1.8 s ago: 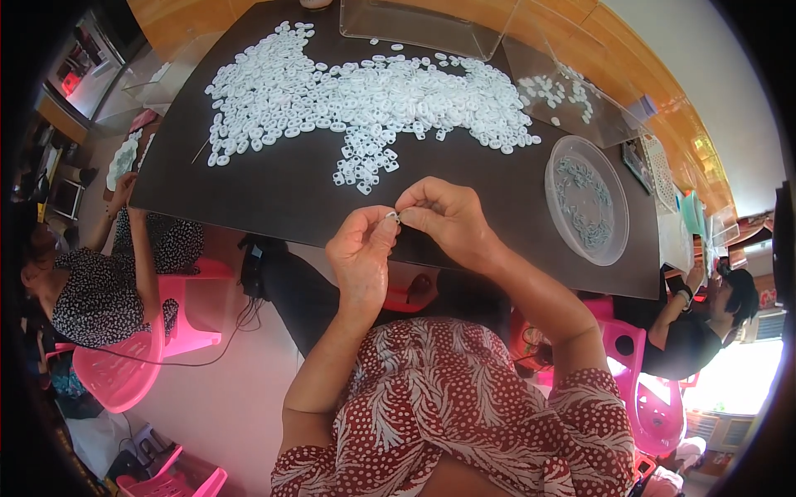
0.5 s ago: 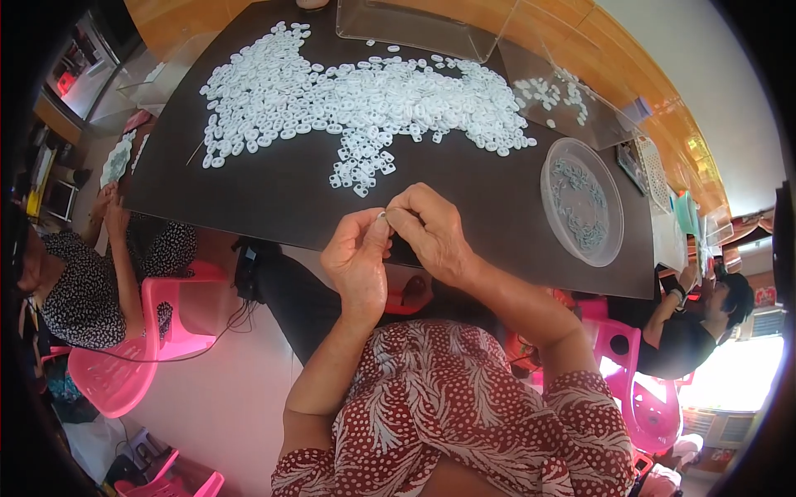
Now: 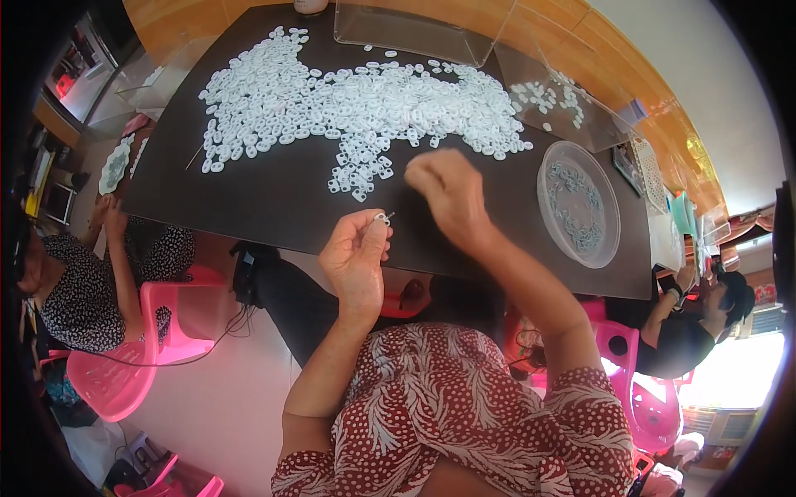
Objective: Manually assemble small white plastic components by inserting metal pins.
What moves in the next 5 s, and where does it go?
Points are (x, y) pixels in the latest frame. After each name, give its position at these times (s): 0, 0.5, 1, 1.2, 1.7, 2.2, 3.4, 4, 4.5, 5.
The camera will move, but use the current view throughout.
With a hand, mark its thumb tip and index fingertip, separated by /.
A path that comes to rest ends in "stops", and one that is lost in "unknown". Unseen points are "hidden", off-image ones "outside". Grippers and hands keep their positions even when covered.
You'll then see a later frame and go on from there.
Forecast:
small white plastic insert: (381, 219) (384, 218) (384, 220) (384, 218) (379, 215) (378, 212) (392, 226) stops
white oval two-hole plastic shell: hidden hidden (418, 169) (414, 189) (400, 213) (403, 220) hidden (401, 213) (398, 217) (397, 220)
right hand: (411, 176)/(413, 177) (410, 136)/(423, 140) (429, 166)/(426, 176) (424, 183)/(423, 196) (412, 208)/(409, 222) (409, 209)/(407, 217) unknown

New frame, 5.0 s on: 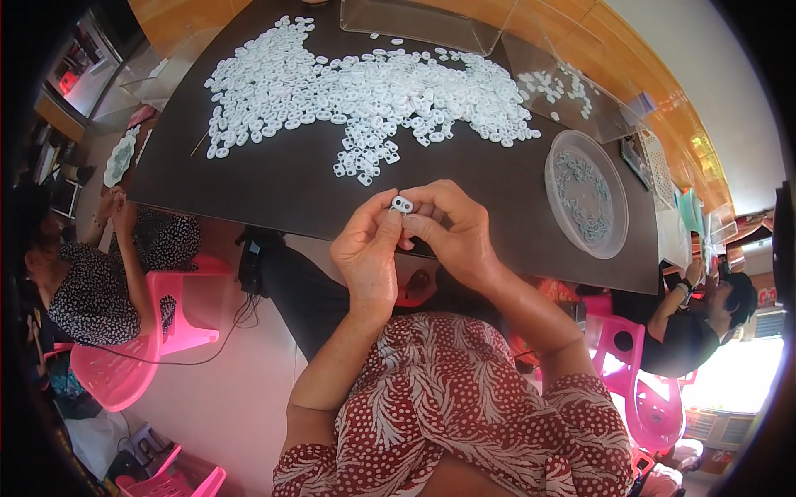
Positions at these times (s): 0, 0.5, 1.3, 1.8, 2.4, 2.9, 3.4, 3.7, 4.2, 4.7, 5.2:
small white plastic insert: (399, 211) (402, 214) (402, 217) (403, 218) (399, 220) (396, 224) stops
white oval two-hole plastic shell: (402, 204) (403, 205) (404, 208) (403, 210) (401, 213) (397, 216) stops
left hand: (395, 210)/(396, 191) (392, 211)/(395, 193) (396, 219)/(396, 194) (398, 219)/(393, 194) (392, 223)/(390, 198) (388, 224)/(387, 203) stops

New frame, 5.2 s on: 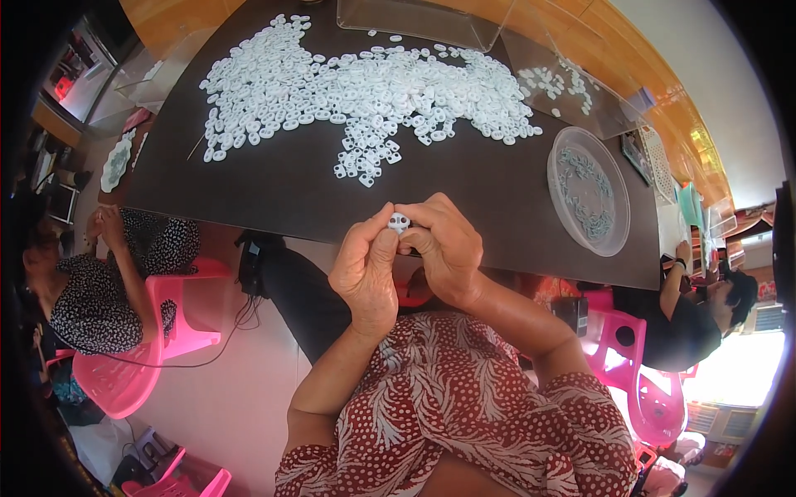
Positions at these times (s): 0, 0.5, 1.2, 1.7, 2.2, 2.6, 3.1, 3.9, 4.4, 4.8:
small white plastic insert: (398, 229) (396, 232) (431, 196) (588, 48) hidden hidden hidden hidden hidden hidden
white oval two-hole plastic shell: (399, 221) (396, 226) (432, 194) (588, 46) hidden hidden hidden hidden hidden hidden
small white plastic insert: hidden hidden hidden hidden hidden (436, 177) (435, 180) (434, 185) (426, 191) (416, 205)
left hand: (390, 231)/(388, 209) (387, 233)/(387, 215) (385, 209)/(382, 186) (360, 195)/(350, 161) (396, 161)/(406, 139) (409, 157)/(422, 140) (435, 185)/(440, 181) (441, 188)/(436, 178) (428, 187)/(431, 188) (421, 201)/(421, 195)
right hand: (407, 230)/(405, 208) (403, 233)/(403, 215) (441, 196)/(441, 188) (589, 45)/(591, 45) (536, 54)/(533, 44) (481, 124)/(479, 118) (466, 151)/(466, 144) (453, 183)/(447, 191) (452, 192)/(447, 196) (509, 205)/(511, 199)

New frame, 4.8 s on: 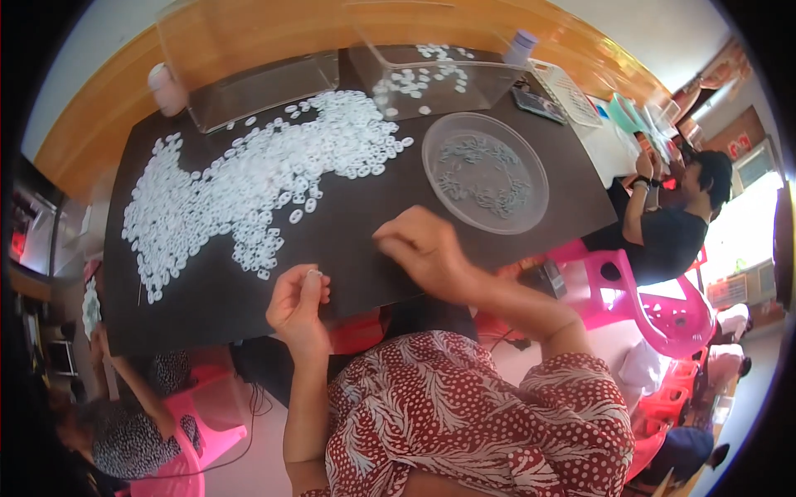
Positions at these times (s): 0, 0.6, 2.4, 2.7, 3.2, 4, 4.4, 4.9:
round clear plastic tray of pins: (485, 173) (485, 173) (466, 181) (467, 186) (466, 175) stops
right hand: (392, 238)/(391, 232) (471, 154)/(468, 147) (533, 162)/(533, 165) (533, 169)/(532, 170) (526, 165)/(532, 169) (472, 166)/(474, 166) (465, 164)/(467, 162) (354, 264)/(348, 258)

